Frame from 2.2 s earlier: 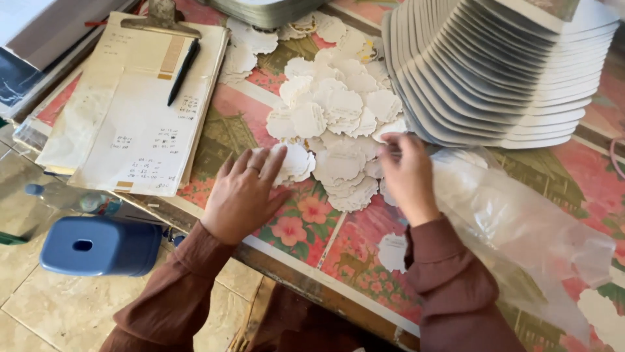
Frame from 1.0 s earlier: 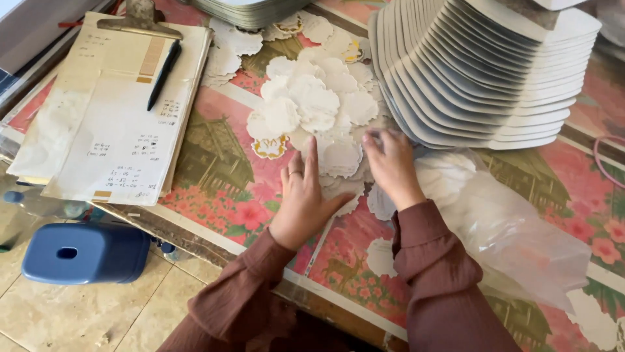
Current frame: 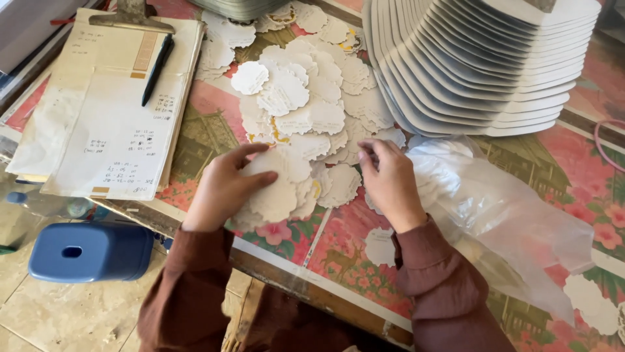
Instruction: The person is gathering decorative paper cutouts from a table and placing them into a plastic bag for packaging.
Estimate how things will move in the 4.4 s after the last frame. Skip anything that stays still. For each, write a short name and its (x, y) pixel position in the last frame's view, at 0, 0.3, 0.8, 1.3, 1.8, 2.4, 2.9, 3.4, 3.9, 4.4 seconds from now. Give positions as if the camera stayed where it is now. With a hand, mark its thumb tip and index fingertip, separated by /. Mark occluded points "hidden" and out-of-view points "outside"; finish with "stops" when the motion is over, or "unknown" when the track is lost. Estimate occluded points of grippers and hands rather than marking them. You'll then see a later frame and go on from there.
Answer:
clear plastic bag: (493, 215) (493, 215) (493, 215) (493, 215) (493, 215) (495, 210) (519, 212) (506, 215) (479, 217) (460, 214)
bunch of white paper cutouts: (276, 186) (301, 205) (354, 223) (443, 298) outside (490, 202) hidden hidden hidden hidden
single white scalloped paper cutout: (381, 246) (381, 246) (381, 246) (381, 246) (389, 240) (432, 328) (502, 288) (518, 306) hidden hidden
left hand: (279, 180)/(270, 151) (301, 198)/(293, 160) (358, 233)/(356, 197) (336, 321)/(355, 286) (436, 277)/(438, 249) (479, 320)/(491, 322) (549, 271)/(544, 252) (534, 281)/(538, 277) (535, 306)/(538, 274) (255, 78)/(248, 63)
right hand: (360, 154)/(358, 146) (323, 189)/(320, 183) (347, 238)/(360, 197) (436, 305)/(434, 285) outside/(552, 335) (496, 194)/(522, 174) (543, 285)/(536, 263) (505, 309)/(523, 298) (518, 266)/(508, 234) (452, 165)/(446, 138)

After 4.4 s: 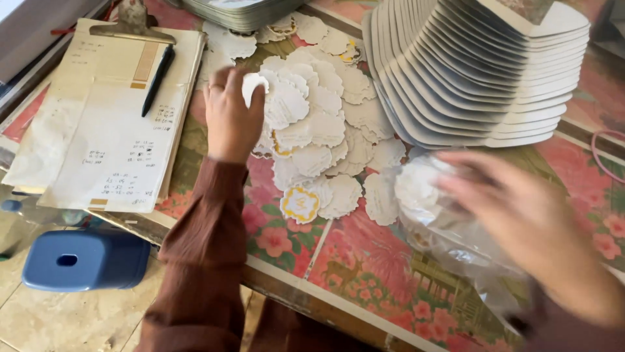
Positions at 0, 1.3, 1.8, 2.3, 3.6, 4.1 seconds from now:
clear plastic bag: (464, 230) (489, 229) stops
bunch of white paper cutouts: (291, 108) (345, 119) (358, 190) (363, 204) (364, 181) (372, 194)
left hand: (259, 90)/(252, 76) (312, 141)/(272, 84) (359, 205)/(340, 153) (357, 195)/(347, 184) (356, 176)/(346, 149) (366, 205)/(360, 172)
right hand: (455, 180)/(449, 151) (336, 140)/(390, 87) (363, 203)/(367, 212) (435, 196)/(440, 182) (392, 192)/(381, 180) (383, 209)/(408, 172)

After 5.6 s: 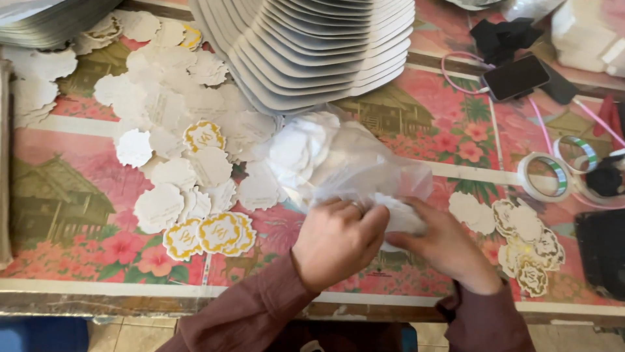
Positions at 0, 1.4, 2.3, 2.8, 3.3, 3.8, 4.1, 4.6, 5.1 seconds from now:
clear plastic bag: (347, 166) (401, 157) (479, 117) (453, 124) (433, 130) (416, 134) stops
loose pile of white and gold paper cutouts: (176, 112) (176, 112) (176, 112) (201, 117) (209, 134) (173, 120) (170, 124) (175, 135) (189, 151)
tall stack of folded card envelopes: (308, 51) (308, 51) (308, 51) (308, 51) (308, 51) (325, 11) (316, 11) (317, 19) (318, 14)
left hand: (385, 226)/(375, 229) (316, 176)/(319, 149) (308, 183)/(303, 161) (168, 66)/(165, 49) (210, 69)/(215, 51) (263, 124)/(276, 91) (273, 110)/(280, 93) (238, 90)/(246, 84) (232, 116)/(235, 102)
right hand: (390, 233)/(390, 200) (471, 138)/(476, 118) (509, 49)/(505, 53) unknown

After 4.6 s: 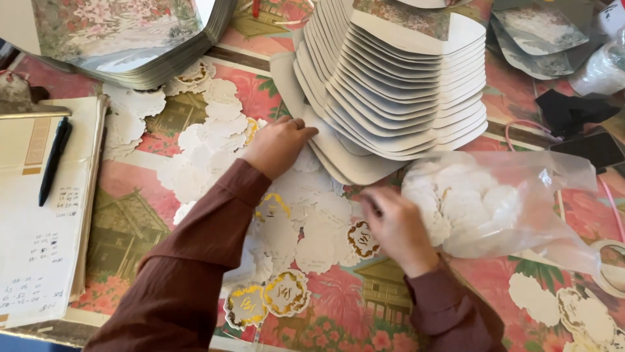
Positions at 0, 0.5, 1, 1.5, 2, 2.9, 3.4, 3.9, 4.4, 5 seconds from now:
bunch of white and gold paper cutouts: hidden hidden hidden hidden hidden hidden hidden (287, 245) (286, 224) (291, 229)
loose pile of white and gold paper cutouts: (239, 181) (256, 203) (254, 202) (256, 204) (247, 198) (254, 206) (255, 208) (245, 189) (247, 162) (248, 165)
tall stack of folded card envelopes: (389, 83) (387, 114) stops
left hand: (304, 142)/(312, 138) (300, 174)/(303, 158) (235, 94)/(236, 81) (239, 109)/(236, 85) (176, 91)/(166, 78) (250, 123)/(260, 114) (203, 187)/(200, 158) (285, 330)/(263, 264) (260, 268)/(218, 193) (288, 304)/(254, 218)
right hand: (363, 199)/(362, 191) (310, 178)/(308, 165) (321, 189)/(312, 170) (319, 196)/(314, 172) (318, 197)/(314, 172) (318, 196)/(312, 170) (315, 220)/(319, 186) (300, 336)/(312, 272) (330, 229)/(342, 190) (326, 211)/(335, 187)

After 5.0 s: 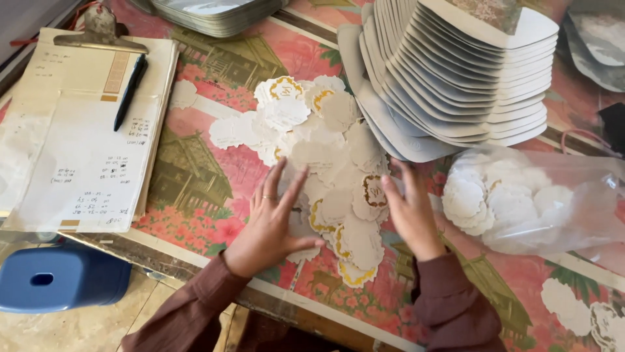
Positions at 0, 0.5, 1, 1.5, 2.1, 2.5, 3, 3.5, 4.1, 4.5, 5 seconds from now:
clear plastic bag: (529, 200) (529, 200) (529, 200) (529, 200) (529, 200) (529, 200) (529, 200) (529, 200) (543, 187) (529, 182) (509, 188)
bunch of white and gold paper cutouts: (342, 186) (345, 189) (345, 182) (335, 173) (405, 214) (401, 224) (396, 226) (412, 239) outside outside outside
left hand: (331, 254)/(312, 167) (336, 210)/(327, 170) (332, 206)/(315, 162) (328, 205)/(308, 161) (390, 246)/(353, 168) (405, 246)/(392, 203) (388, 240)/(374, 204) (408, 257)/(394, 205) outside/(621, 245) (618, 258)/(576, 257) (600, 248)/(553, 264)
right hand: (378, 174)/(386, 155) (366, 156)/(379, 149) (365, 170)/(380, 160) (339, 193)/(356, 164) (415, 232)/(423, 211) (392, 241)/(417, 206) (405, 251)/(415, 226) (392, 258)/(417, 219) outside outside outside

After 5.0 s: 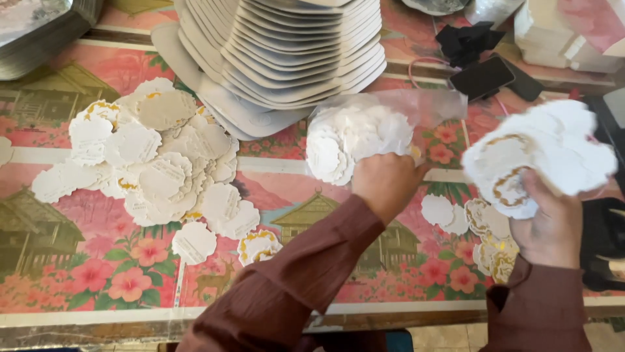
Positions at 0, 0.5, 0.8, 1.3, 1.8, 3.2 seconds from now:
clear plastic bag: (376, 132) (343, 167) (339, 163) (335, 168) (331, 175) (440, 170)
bunch of white and gold paper cutouts: (539, 156) (400, 233) (382, 183) (372, 194) (334, 169) hidden
left hand: (426, 159)/(399, 187) (350, 240)/(369, 233) (320, 229)/(322, 225) (327, 227)/(323, 212) (349, 257)/(343, 253) (281, 259)/(287, 240)
right hand: (518, 180)/(527, 159) (399, 229)/(388, 211) (382, 190)/(383, 174) (367, 200)/(370, 183) (344, 211)/(342, 197) (511, 170)/(509, 161)

